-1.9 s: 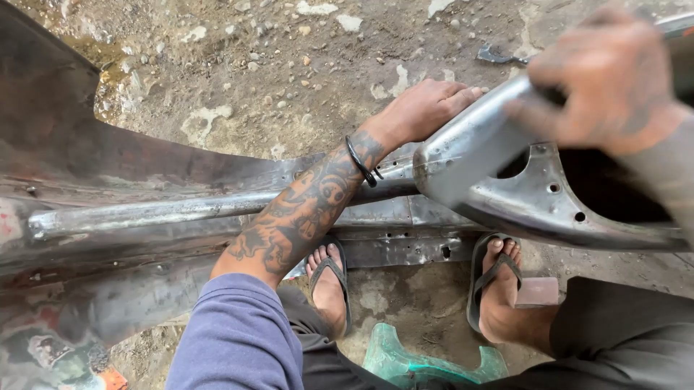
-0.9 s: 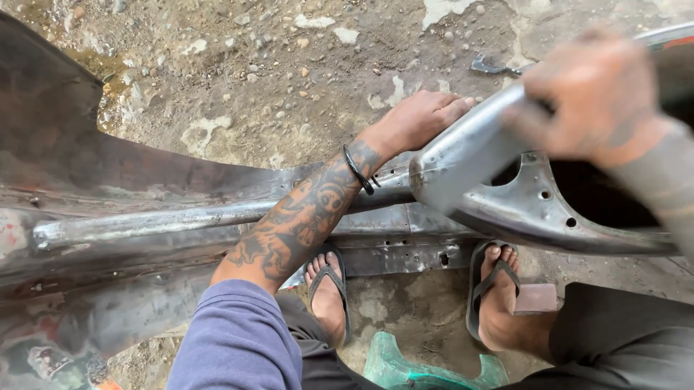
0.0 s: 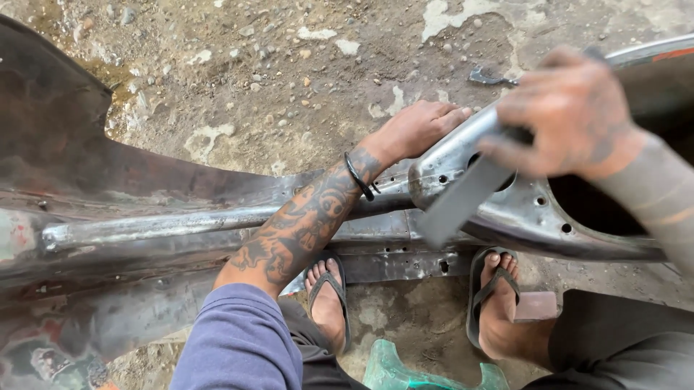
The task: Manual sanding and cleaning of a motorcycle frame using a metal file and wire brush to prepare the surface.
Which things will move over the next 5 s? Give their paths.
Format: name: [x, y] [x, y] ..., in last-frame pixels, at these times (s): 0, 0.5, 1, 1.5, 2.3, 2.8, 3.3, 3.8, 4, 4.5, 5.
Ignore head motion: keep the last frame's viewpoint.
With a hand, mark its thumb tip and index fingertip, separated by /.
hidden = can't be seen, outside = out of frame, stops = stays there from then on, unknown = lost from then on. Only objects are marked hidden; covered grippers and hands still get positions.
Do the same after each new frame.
flat metal file: [501, 155] [547, 93] [537, 108] [511, 158] [519, 155] [565, 107] [562, 113] [518, 159] [565, 104] [549, 114] [507, 164]
left hand: [468, 109]/[451, 137] [468, 107]/[459, 133] [469, 109]/[460, 129] [466, 109]/[462, 126] [467, 110]/[456, 131] [468, 111]/[462, 125] [471, 108]/[462, 127] [470, 109]/[459, 133] [469, 110]/[460, 129] [470, 109]/[462, 127] [470, 110]/[457, 132]
right hand: [474, 147]/[504, 130] [534, 56]/[568, 72] [544, 62]/[566, 79] [487, 143]/[516, 125] [495, 146]/[519, 125] [557, 77]/[584, 64] [554, 78]/[590, 66] [494, 149]/[533, 122] [559, 74]/[590, 59] [547, 88]/[579, 72] [487, 148]/[523, 126]

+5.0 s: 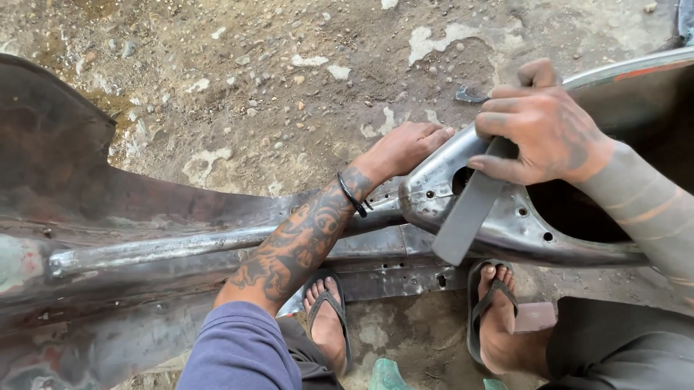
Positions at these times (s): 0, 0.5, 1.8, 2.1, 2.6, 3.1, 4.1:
flat metal file: [488, 179] [510, 127] [487, 152] [523, 111] [472, 187] [506, 127] [478, 185]
right hand: [468, 164]/[500, 143] [508, 104]/[524, 93] [488, 123]/[505, 127] [512, 92]/[550, 93] [448, 175]/[488, 163] [487, 106]/[526, 116] [456, 182]/[475, 168]

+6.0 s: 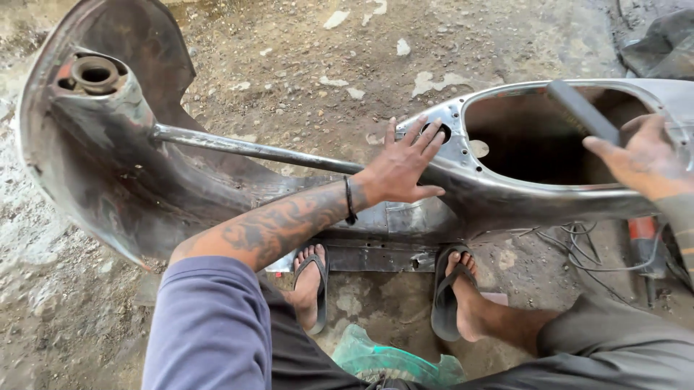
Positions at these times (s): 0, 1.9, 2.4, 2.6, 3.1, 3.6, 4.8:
flat metal file: [599, 126] hidden hidden hidden [639, 125] [646, 128] [638, 116]
bare steel scooter frame: [374, 182] [386, 201] [380, 185] [374, 178] [368, 173] [360, 173] [365, 123]
left hand: [442, 192]/[444, 132] [86, 190]/[113, 166] [82, 192]/[113, 178] [78, 191]/[113, 179] [74, 200]/[111, 181] [76, 200]/[115, 183] [369, 68]/[375, 67]

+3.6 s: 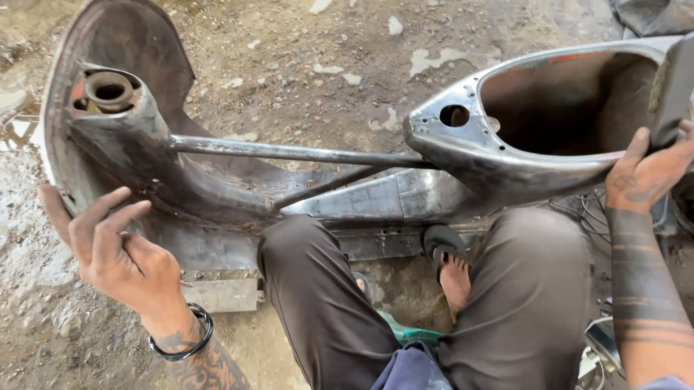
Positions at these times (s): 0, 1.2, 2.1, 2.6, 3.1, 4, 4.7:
flat metal file: [674, 92] [666, 81] [440, 138] [443, 157] [436, 168] [424, 159] [453, 123]
bare steel scooter frame: [393, 170] [394, 118] [374, 123] [373, 132] [376, 144] stops
left hand: [112, 231]/[149, 209] [395, 61]/[396, 58] [401, 65]/[410, 85] [404, 70]/[399, 74] [393, 54]/[392, 69] [379, 53]/[384, 57] [391, 60]/[382, 60]
right hand: [644, 131]/[681, 122] [638, 127]/[673, 119] [436, 180]/[448, 143] [438, 198]/[450, 162] [433, 206]/[442, 174] [426, 197]/[433, 169] [440, 161]/[461, 130]

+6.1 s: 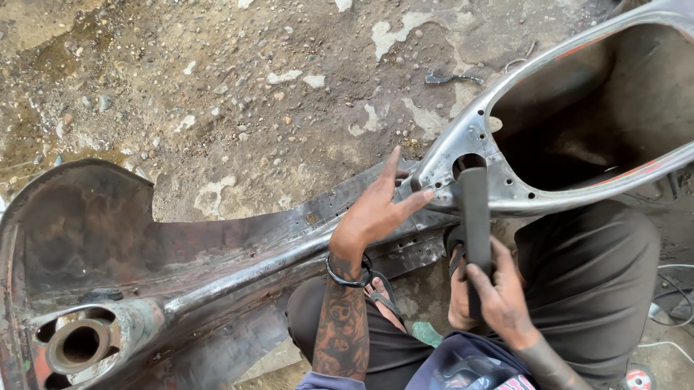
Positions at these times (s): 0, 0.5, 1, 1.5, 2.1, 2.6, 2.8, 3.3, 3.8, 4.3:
flat metal file: [476, 233] [459, 244] [450, 246] [449, 246] [454, 241] [445, 230] [444, 227] [465, 233] [462, 239] [466, 224]
left hand: [433, 190]/[396, 144] [463, 211]/[421, 156] [453, 213]/[424, 156] [441, 211]/[418, 172] [441, 205]/[419, 166] [429, 200]/[411, 172] [431, 198]/[413, 170] [448, 196]/[420, 161] [446, 200]/[413, 166] [454, 187]/[423, 156]
right hand: [473, 265]/[485, 234] [454, 266]/[443, 265] [463, 275]/[446, 260] [463, 278]/[461, 291] [468, 272]/[454, 277] [463, 270]/[453, 273] [464, 264]/[450, 272] [478, 267]/[487, 291] [479, 270]/[476, 285] [481, 259]/[492, 280]

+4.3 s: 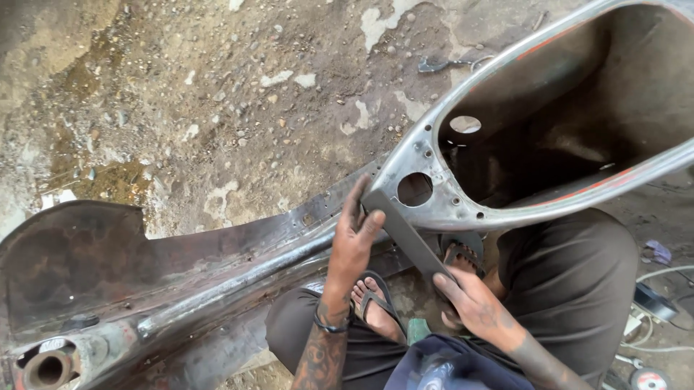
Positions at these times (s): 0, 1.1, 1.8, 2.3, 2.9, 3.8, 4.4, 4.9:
flat metal file: [411, 243] [406, 237] [400, 229] [380, 237] [401, 255] [399, 237] [394, 239] [403, 254]
left hand: [380, 213]/[366, 175] [378, 209]/[370, 172] [371, 202]/[368, 170] [346, 213]/[334, 184] [369, 221]/[365, 184] [368, 204]/[368, 176] [368, 208]/[359, 174] [375, 218]/[358, 182]
right hand: [434, 274]/[445, 295] [431, 271]/[423, 286] [426, 267]/[435, 289] [409, 270]/[403, 277] [430, 284]/[441, 303] [423, 273]/[425, 294] [420, 277]/[410, 288] [428, 287]/[425, 303]

